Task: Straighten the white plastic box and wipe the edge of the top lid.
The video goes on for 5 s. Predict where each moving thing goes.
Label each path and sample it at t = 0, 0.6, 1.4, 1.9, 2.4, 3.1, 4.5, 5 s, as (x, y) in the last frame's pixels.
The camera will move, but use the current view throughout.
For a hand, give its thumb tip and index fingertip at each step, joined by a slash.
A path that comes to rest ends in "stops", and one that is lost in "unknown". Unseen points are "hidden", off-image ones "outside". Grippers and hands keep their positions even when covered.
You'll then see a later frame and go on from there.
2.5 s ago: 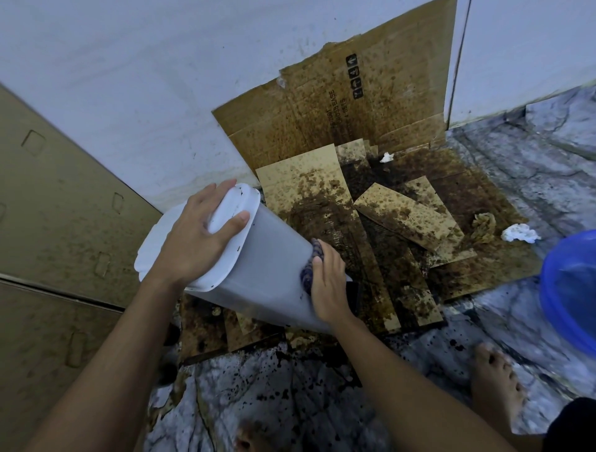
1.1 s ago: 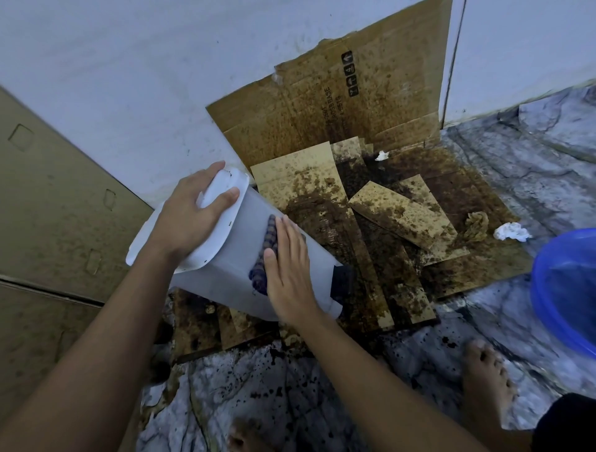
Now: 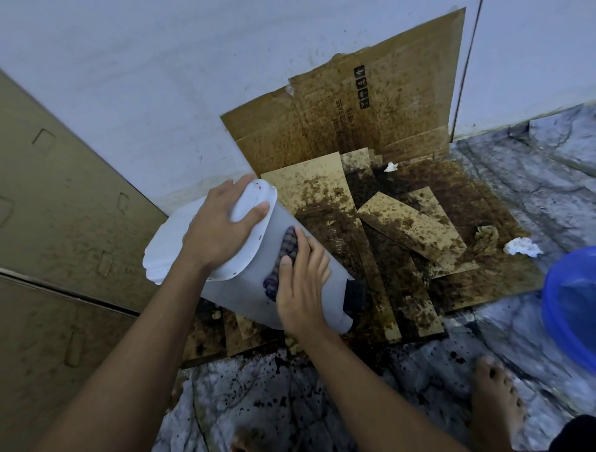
white lidded plastic box: (250, 259) (245, 259) (261, 267) (254, 268) stops
dark checked cloth: (282, 264) (275, 226) (311, 236) (309, 243) (298, 251) (303, 243) (304, 242) (281, 284)
left hand: (262, 199)/(252, 172) (257, 187)/(265, 176) (212, 239)/(200, 224) (284, 225)/(271, 200) (275, 223)/(264, 198) (279, 220)/(268, 196) stops
right hand: (289, 254)/(293, 230) (286, 206)/(289, 182) (312, 217)/(314, 189) (310, 223)/(313, 196) (302, 229)/(306, 198) (307, 226)/(312, 196) (308, 222)/(312, 196) (281, 267)/(302, 227)

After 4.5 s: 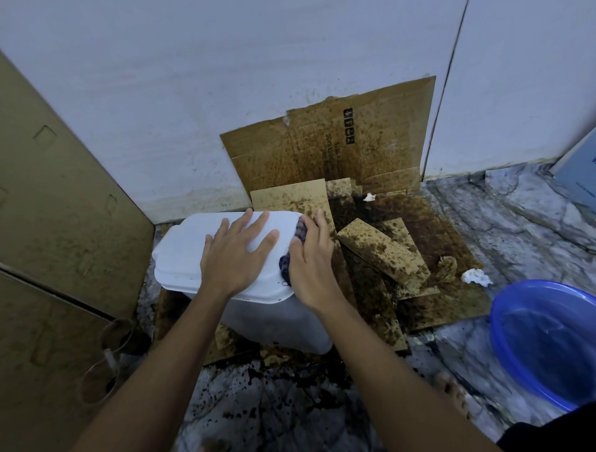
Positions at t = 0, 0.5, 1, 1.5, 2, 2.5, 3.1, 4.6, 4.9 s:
white lidded plastic box: (245, 274) (243, 272) (242, 271) (244, 272) (251, 277) (249, 286) (254, 284) (255, 278) (254, 276)
dark checked cloth: (292, 252) (271, 285) (278, 267) (291, 236) (304, 251) (318, 266) (326, 248) (315, 231) (301, 256)
left hand: (273, 230)/(264, 209) (269, 229)/(260, 209) (267, 226)/(259, 206) (269, 228)/(262, 208) (220, 230)/(205, 210) (209, 252)/(202, 225) (206, 277)/(189, 244) (238, 266)/(231, 229) (237, 260)/(237, 226)
right hand: (298, 235)/(302, 213) (272, 270)/(292, 238) (281, 247)/(293, 220) (297, 216)/(292, 204) (308, 232)/(303, 217) (321, 247)/(319, 229) (322, 225)/(314, 212) (306, 222)/(310, 206) (284, 252)/(302, 229)

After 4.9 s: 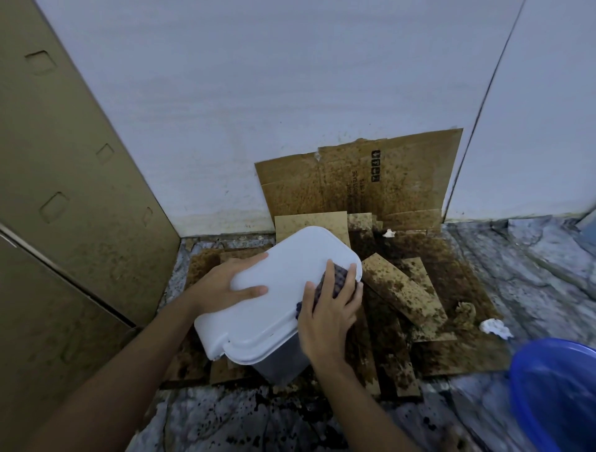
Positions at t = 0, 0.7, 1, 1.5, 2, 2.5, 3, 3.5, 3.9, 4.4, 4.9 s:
white lidded plastic box: (279, 303) (291, 305) (301, 300) (297, 309) (304, 308) (298, 306) (300, 308) (296, 309) (301, 312) (302, 302) (284, 303)
dark checked cloth: (326, 289) (341, 265) (339, 249) (322, 259) (332, 290) (319, 272) (319, 239) (325, 300) (338, 317) (342, 303) (320, 262)
left hand: (266, 287)/(268, 253) (278, 296)/(261, 255) (295, 298)/(262, 263) (298, 298)/(278, 265) (301, 294)/(286, 266) (289, 293)/(277, 266) (294, 294)/(284, 266) (295, 295)/(282, 266) (295, 305)/(282, 274) (297, 304)/(283, 276) (294, 302)/(256, 276)
right hand: (311, 283)/(328, 263) (328, 260)/(338, 237) (329, 248)/(329, 227) (316, 250)/(317, 232) (329, 283)/(331, 262) (318, 261)/(319, 243) (320, 228)/(314, 220) (322, 291)/(326, 270) (329, 308)/(336, 280) (323, 304)/(338, 271) (307, 267)/(302, 246)

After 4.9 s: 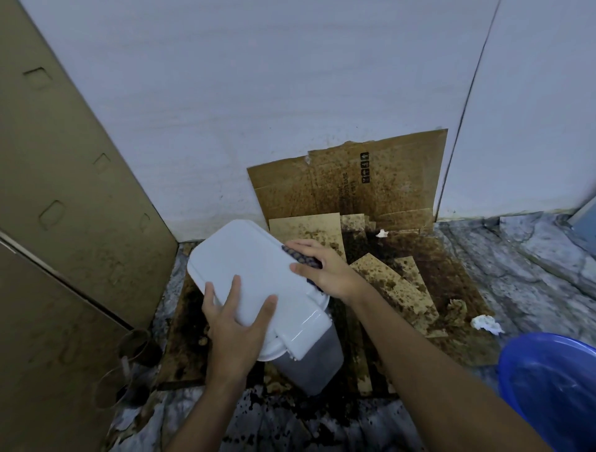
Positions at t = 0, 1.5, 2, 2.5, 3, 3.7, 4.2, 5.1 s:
white lidded plastic box: (268, 300) (263, 304) (263, 310) (255, 302) (253, 308) (238, 316) (239, 311) (237, 309)
dark checked cloth: (304, 261) (320, 279) (328, 293) (314, 263) (308, 258) (285, 271) (282, 283) (275, 287)
left hand: (275, 299)/(241, 275) (293, 293)/(274, 265) (245, 297)/(222, 276) (238, 295)/(212, 280) (247, 311)/(222, 291) (264, 274)/(251, 254) (254, 265)/(237, 245) (253, 263)/(249, 245)
right hand: (290, 265)/(286, 246) (311, 271)/(310, 261) (313, 288)/(312, 273) (296, 262)/(297, 248) (291, 259)/(287, 247) (281, 258)/(271, 255) (285, 270)/(279, 254) (273, 281)/(281, 254)

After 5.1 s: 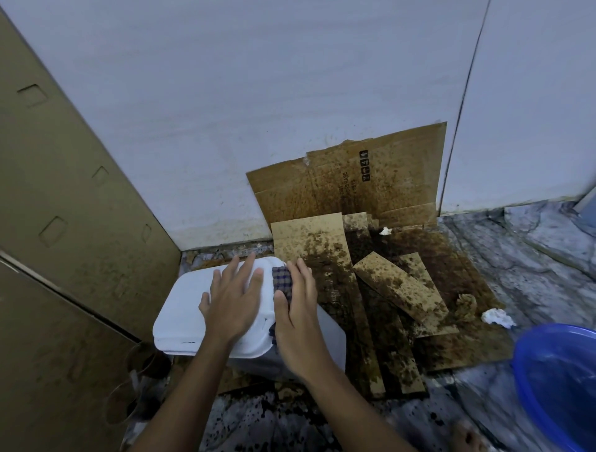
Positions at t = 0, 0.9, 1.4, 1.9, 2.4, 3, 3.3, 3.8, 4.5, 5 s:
dark checked cloth: (281, 294) (277, 296) (280, 322) (277, 305) (307, 318) (314, 321) (276, 294) (296, 311) (321, 331) (319, 346)
left hand: (258, 269)/(252, 251) (248, 268)/(246, 245) (245, 272)/(245, 252) (248, 274)/(245, 252) (247, 272)/(245, 251) (248, 269)/(248, 250) (246, 270)/(246, 250) (243, 270)/(244, 250) (249, 269)/(250, 250) (257, 267)/(256, 249)
right hand: (279, 287)/(286, 259) (283, 280)/(282, 265) (261, 293)/(268, 267) (261, 287)/(263, 264) (308, 305)/(304, 295) (316, 300)/(305, 293) (266, 270)/(258, 257) (300, 289)/(285, 282) (327, 311)/(316, 303) (322, 340)/(325, 323)

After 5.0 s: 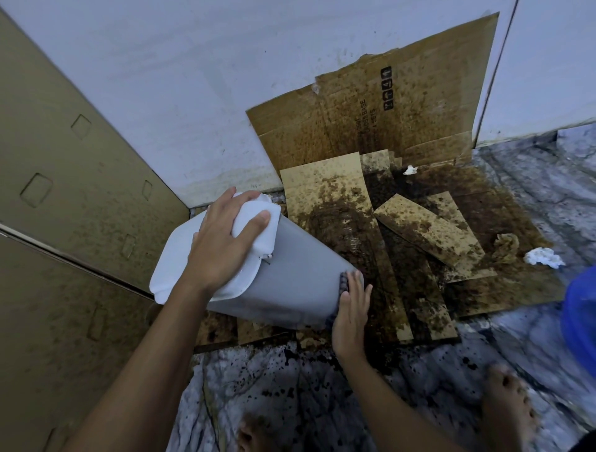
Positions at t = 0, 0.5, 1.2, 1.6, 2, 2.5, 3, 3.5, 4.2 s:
white lidded plastic box: (251, 263) (256, 261) (251, 261) (252, 260) (254, 259) (245, 264) (251, 268) (269, 273) (289, 277)
dark checked cloth: (342, 296) (318, 289) (298, 275) (332, 283) (336, 278) (305, 217) (312, 220) (347, 230) (385, 241)
left hand: (263, 211)/(261, 191) (269, 207)/(265, 187) (265, 208)/(261, 188) (267, 207)/(263, 187) (273, 206)/(269, 185) (263, 193)/(283, 181) (263, 214)/(262, 199) (225, 263)/(218, 239) (236, 272)/(232, 241)
right hand: (345, 290)/(347, 272) (322, 279)/(324, 256) (297, 263)/(302, 240) (334, 274)/(336, 258) (336, 268)/(337, 258) (312, 197)/(307, 170) (303, 213)/(295, 190) (337, 222)/(320, 203) (375, 231)/(364, 212)

